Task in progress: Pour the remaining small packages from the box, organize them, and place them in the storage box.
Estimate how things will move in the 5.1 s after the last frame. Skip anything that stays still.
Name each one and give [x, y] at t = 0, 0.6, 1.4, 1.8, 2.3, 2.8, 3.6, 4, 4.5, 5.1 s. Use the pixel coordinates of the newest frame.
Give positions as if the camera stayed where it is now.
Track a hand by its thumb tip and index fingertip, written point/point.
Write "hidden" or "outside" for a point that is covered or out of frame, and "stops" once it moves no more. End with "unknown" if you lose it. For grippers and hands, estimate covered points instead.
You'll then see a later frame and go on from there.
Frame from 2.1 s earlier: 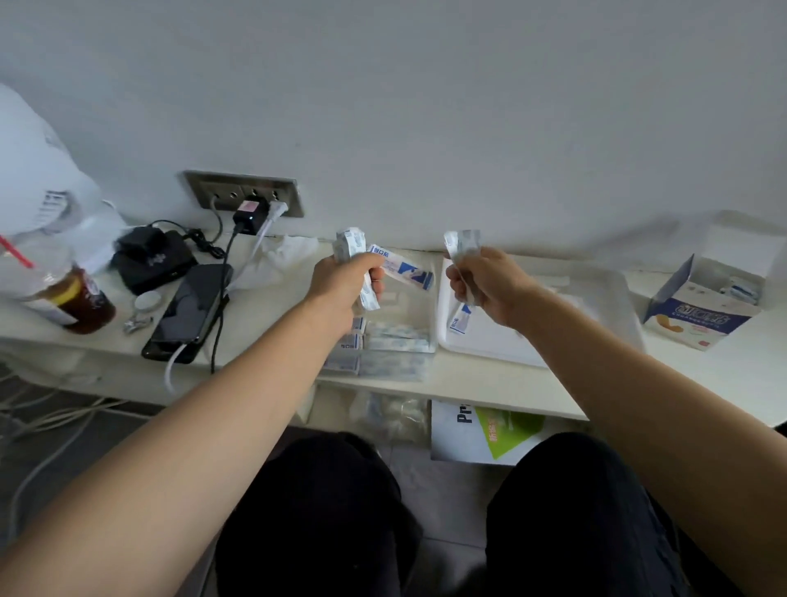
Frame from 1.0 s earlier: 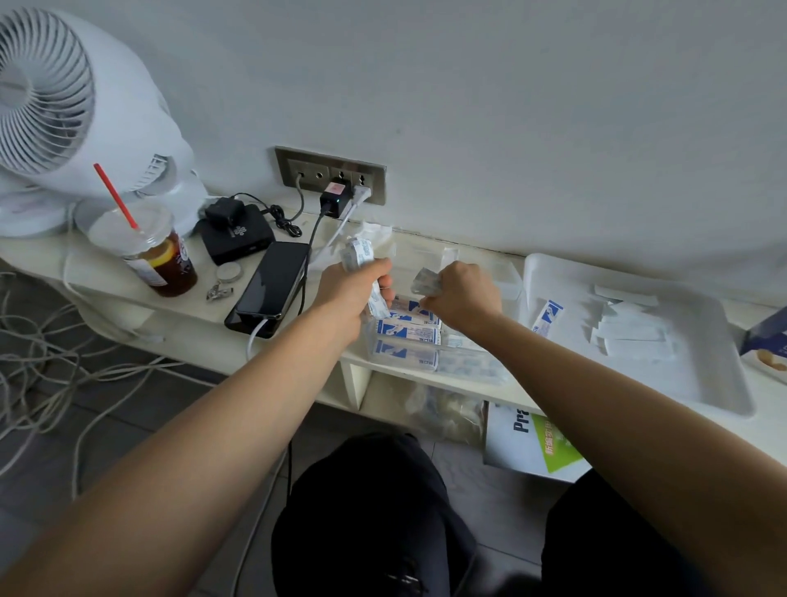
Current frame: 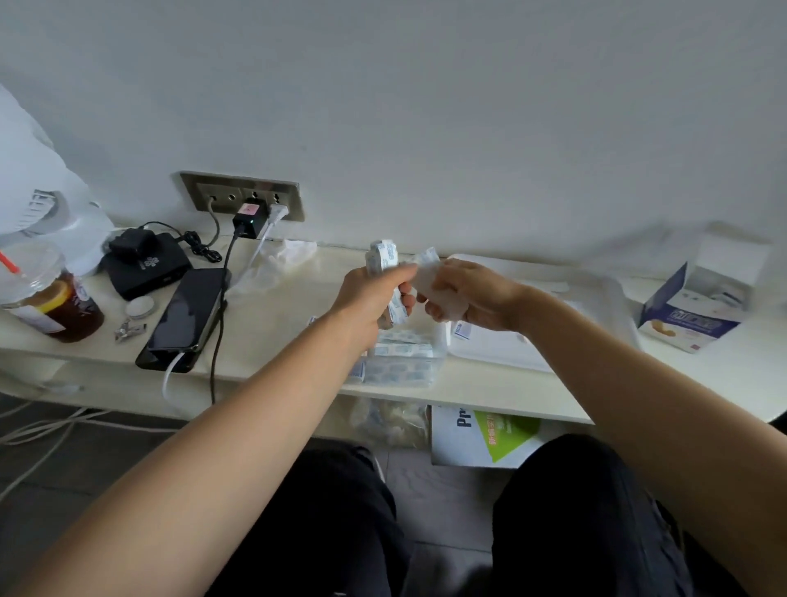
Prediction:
bunch of pale green-patterned bandage packets: [387, 278] [484, 275] [499, 296] [499, 297] [515, 314] [527, 306] [542, 309] [545, 305] [552, 307] [566, 314]
few pale bandage packets: [437, 279] [548, 282] [548, 290] [561, 280] [550, 292] hidden hidden hidden hidden hidden
blue and white bandage packet: hidden hidden hidden hidden hidden hidden [515, 292] [514, 293] [515, 299] [515, 311]
left hand: [415, 271]/[409, 276] [498, 278]/[512, 274] [521, 284]/[523, 289] [525, 291]/[523, 296] [524, 290]/[531, 299] [537, 299]/[534, 297] [535, 299]/[542, 294] [537, 297]/[542, 294] [538, 299]/[540, 299] [519, 306]/[533, 308]
right hand: [435, 286]/[419, 288] [548, 279]/[523, 286] [548, 287]/[545, 290] [559, 277]/[554, 281] [548, 288]/[540, 282] [540, 299]/[542, 298] [546, 307]/[535, 307] [550, 303]/[543, 300] [559, 307]/[550, 306] [566, 311]/[557, 309]

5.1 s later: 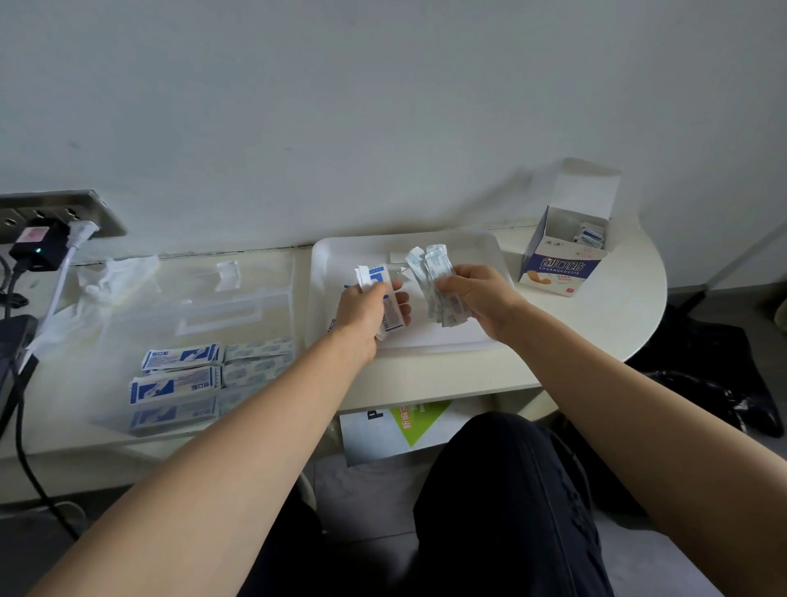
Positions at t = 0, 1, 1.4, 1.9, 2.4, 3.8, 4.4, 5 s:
bunch of pale green-patterned bandage packets: [439, 286] [452, 279] [421, 284] [426, 290] [432, 319] [424, 285] [229, 320] [256, 351]
blue and white bandage packet: [382, 295] [360, 322] stops
left hand: [388, 288]/[402, 287] [380, 282]/[392, 295] [408, 279]/[406, 281] [421, 298]/[406, 274] [420, 321]/[427, 302] [398, 279]/[411, 279] [219, 313]/[222, 320] [239, 344]/[238, 350]
right hand: [438, 283]/[429, 282] [451, 279]/[447, 279] [430, 282]/[418, 279] [444, 293]/[439, 287] [439, 327]/[438, 308] [440, 288]/[439, 283] [273, 305]/[276, 310] [284, 313]/[279, 303]

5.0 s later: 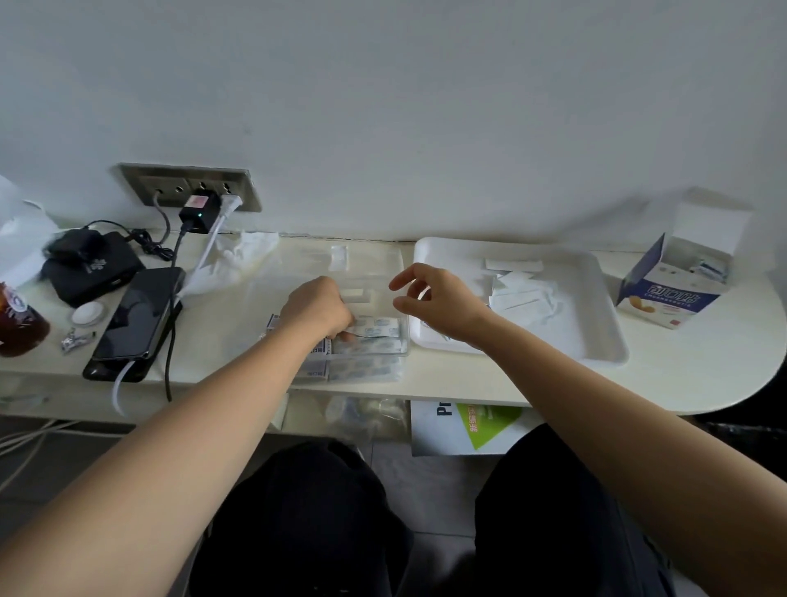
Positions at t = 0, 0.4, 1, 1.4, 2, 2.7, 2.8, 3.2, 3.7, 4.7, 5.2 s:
stack of white patterned bandage packets: [523, 297] [523, 297] [523, 297] [523, 297] [523, 297] [502, 289] [501, 289] [507, 286] [535, 268] [529, 260] [523, 271]
left hand: [348, 319]/[346, 325] [363, 307]/[347, 301] [432, 275]/[433, 283] [461, 314]/[442, 286] [447, 306]/[451, 284] [477, 301]/[473, 282] [476, 301]/[472, 283] [472, 297]/[466, 284] [476, 293]/[470, 272] [511, 294]/[508, 292] [487, 279]/[506, 277]
right hand: [397, 298]/[393, 288] [397, 297]/[393, 288] [491, 297]/[484, 292] [499, 321]/[496, 299] [514, 326]/[510, 263] [523, 305]/[512, 273] [524, 307]/[509, 277] [519, 306]/[512, 280] [540, 282]/[540, 293] [531, 267]/[534, 276] [517, 282]/[525, 294]

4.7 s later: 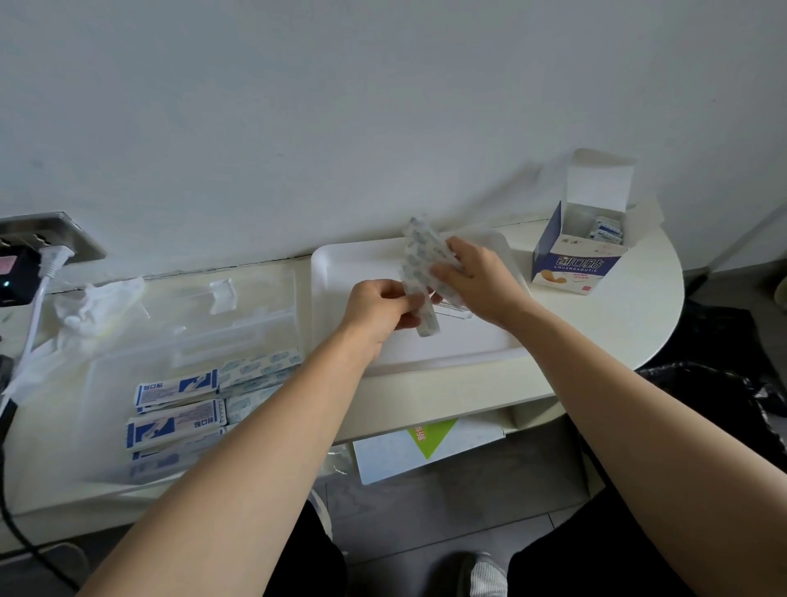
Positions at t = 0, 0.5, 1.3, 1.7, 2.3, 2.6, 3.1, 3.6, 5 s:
blue and white bandage packet: [376, 352] [376, 352] [376, 352] [376, 352] [376, 352] [376, 352] [376, 352] hidden [390, 330]
stack of white patterned bandage packets: [427, 265] [423, 278] [441, 305] [443, 307] [409, 279] [298, 308] [241, 383] [263, 390] [252, 372]
left hand: [423, 297]/[419, 296] [393, 287]/[413, 281] [407, 305]/[410, 288] [415, 312]/[423, 296] [382, 282]/[393, 289] [272, 303]/[287, 322] [249, 367]/[252, 363] [256, 379]/[260, 372] [352, 333]/[357, 328]
right hand: [437, 265]/[442, 273] [426, 283]/[437, 295] [455, 308]/[455, 291] [454, 312]/[451, 296] [434, 271]/[427, 268] [332, 284]/[319, 284] [284, 335]/[276, 329] [286, 349]/[279, 347] [415, 317]/[407, 302]

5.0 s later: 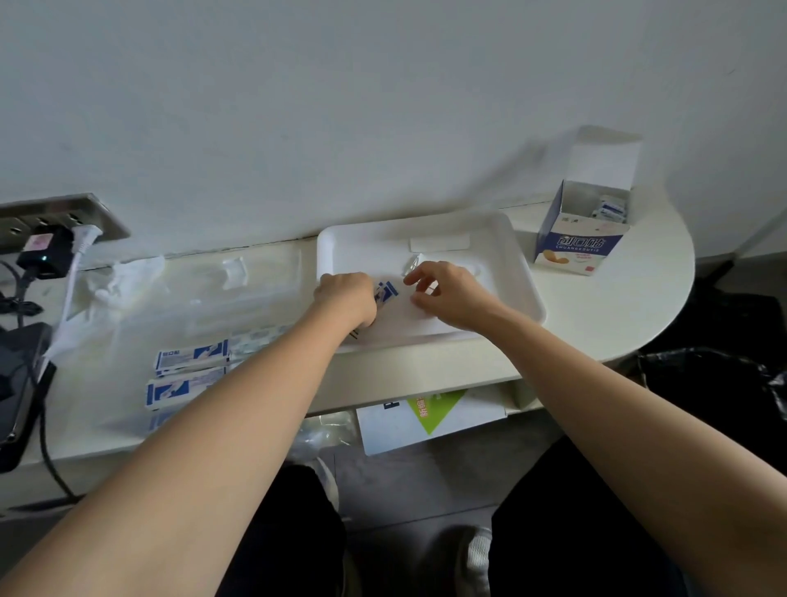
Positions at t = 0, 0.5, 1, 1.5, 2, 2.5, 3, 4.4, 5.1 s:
blue and white bandage packet: [379, 299] [405, 303] [347, 267] [183, 336] [169, 362] [206, 358] hidden [191, 356] [191, 356]
small stack of white patterned bandage packets: [416, 265] [416, 265] [416, 265] [416, 265] [416, 265] [416, 265] [416, 265] [439, 265] [376, 265]
left hand: [353, 309]/[358, 304] [371, 311]/[376, 298] [340, 258]/[335, 258] [175, 340]/[167, 325] [121, 347]/[150, 341] [167, 355]/[187, 344] [186, 284]/[210, 287] [403, 272]/[395, 249] [382, 260]/[394, 251]
right hand: [415, 294]/[407, 281] [421, 307]/[416, 298] [381, 262]/[382, 260] [225, 325]/[231, 322] [212, 349]/[210, 348] [229, 328]/[218, 323] [249, 277]/[244, 283] [467, 267]/[459, 275] [463, 308]/[449, 279]

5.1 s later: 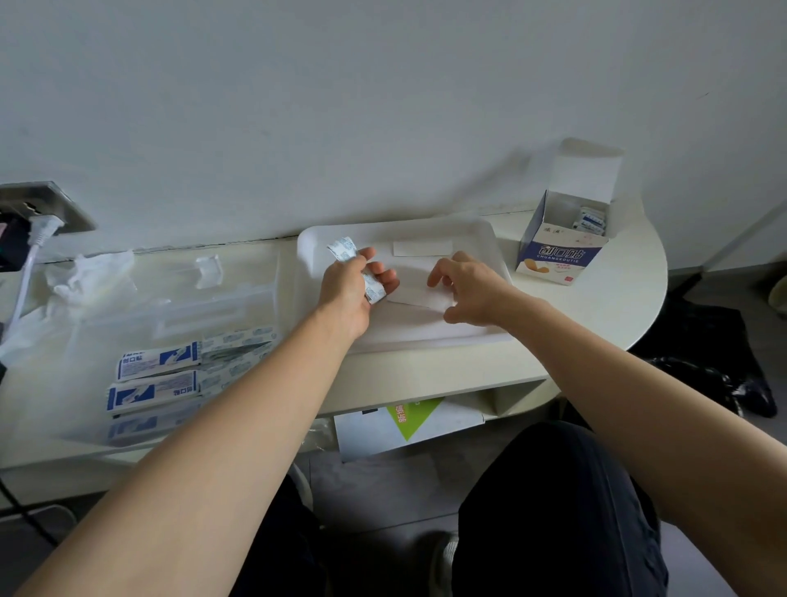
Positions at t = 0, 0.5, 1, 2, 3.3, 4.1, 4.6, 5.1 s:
small stack of white patterned bandage packets: [358, 270] [357, 279] [379, 275] [363, 282] [397, 281] [295, 257] [272, 293] [253, 295]
left hand: [365, 263]/[377, 255] [363, 272]/[375, 265] [367, 254]/[379, 256] [362, 273]/[374, 263] [378, 287]/[385, 270] [255, 259]/[263, 244] [259, 364]/[269, 344] [196, 306]/[219, 314]
right hand: [445, 314]/[432, 285] [452, 270]/[448, 273] [410, 282]/[400, 290] [390, 260]/[400, 255] [417, 290]/[410, 282] [336, 254]/[333, 251] [309, 278]/[306, 286] [295, 280]/[292, 287]

